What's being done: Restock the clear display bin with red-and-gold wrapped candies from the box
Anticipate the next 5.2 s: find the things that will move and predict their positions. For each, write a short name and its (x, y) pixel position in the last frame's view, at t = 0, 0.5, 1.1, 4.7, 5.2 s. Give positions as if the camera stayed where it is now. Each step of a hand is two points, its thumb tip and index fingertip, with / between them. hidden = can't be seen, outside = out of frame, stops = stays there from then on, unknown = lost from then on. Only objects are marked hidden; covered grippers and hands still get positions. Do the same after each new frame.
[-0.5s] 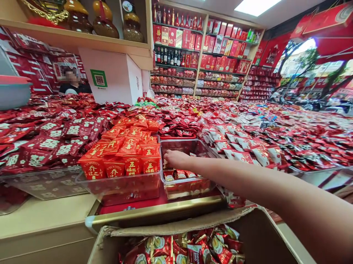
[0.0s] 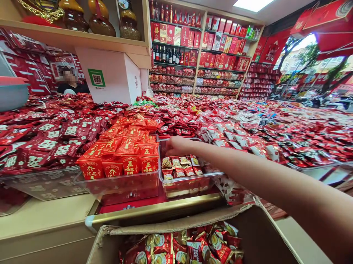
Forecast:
right hand: (168, 155)/(169, 153) outside outside (172, 164)/(170, 163) (172, 154)/(170, 155)

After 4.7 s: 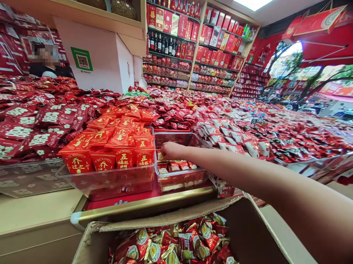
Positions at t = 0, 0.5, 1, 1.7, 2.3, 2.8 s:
right hand: (166, 158)/(164, 157) (167, 148)/(166, 149) (236, 254)/(229, 258) outside (209, 235)/(211, 249) (213, 226)/(221, 243)

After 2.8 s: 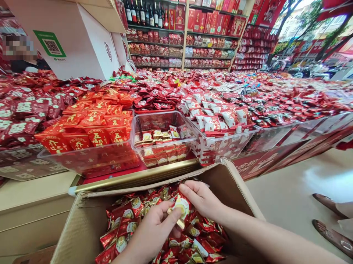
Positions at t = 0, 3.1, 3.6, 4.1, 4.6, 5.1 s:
red-and-gold wrapped candies: (180, 208) (165, 132) stops
red-and-gold wrapped candies: hidden hidden hidden (169, 219) (167, 207) (172, 206)
right hand: (180, 187)/(189, 199) (163, 127)/(164, 128) (188, 235)/(185, 242) (184, 218)/(180, 216) (179, 225)/(174, 203) (174, 207)/(181, 210)

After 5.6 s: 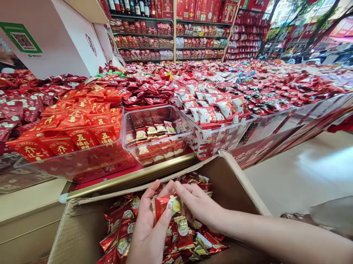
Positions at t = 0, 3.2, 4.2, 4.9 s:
red-and-gold wrapped candies: (167, 208) (151, 131) stops
red-and-gold wrapped candies: hidden hidden (176, 206) (183, 222)
left hand: (172, 203)/(157, 182) (176, 228)/(174, 215) (178, 216)/(177, 206) (184, 224)/(183, 223)
right hand: (176, 182)/(175, 202) (190, 227)/(187, 221) (174, 203)/(181, 207) (185, 213)/(186, 210)

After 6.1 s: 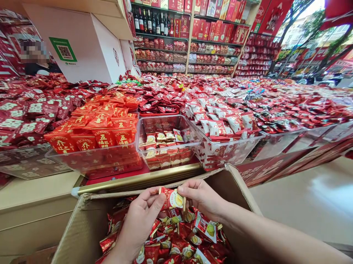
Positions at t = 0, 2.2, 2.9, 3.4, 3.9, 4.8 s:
red-and-gold wrapped candies: (172, 199) (164, 137) (169, 137) (172, 137) stops
left hand: (165, 193)/(166, 189) (169, 224)/(177, 225) unknown
right hand: (179, 190)/(182, 196) (165, 151)/(169, 147) (156, 143)/(157, 145) (190, 214)/(190, 216) (179, 210)/(181, 219) (181, 206)/(183, 209)

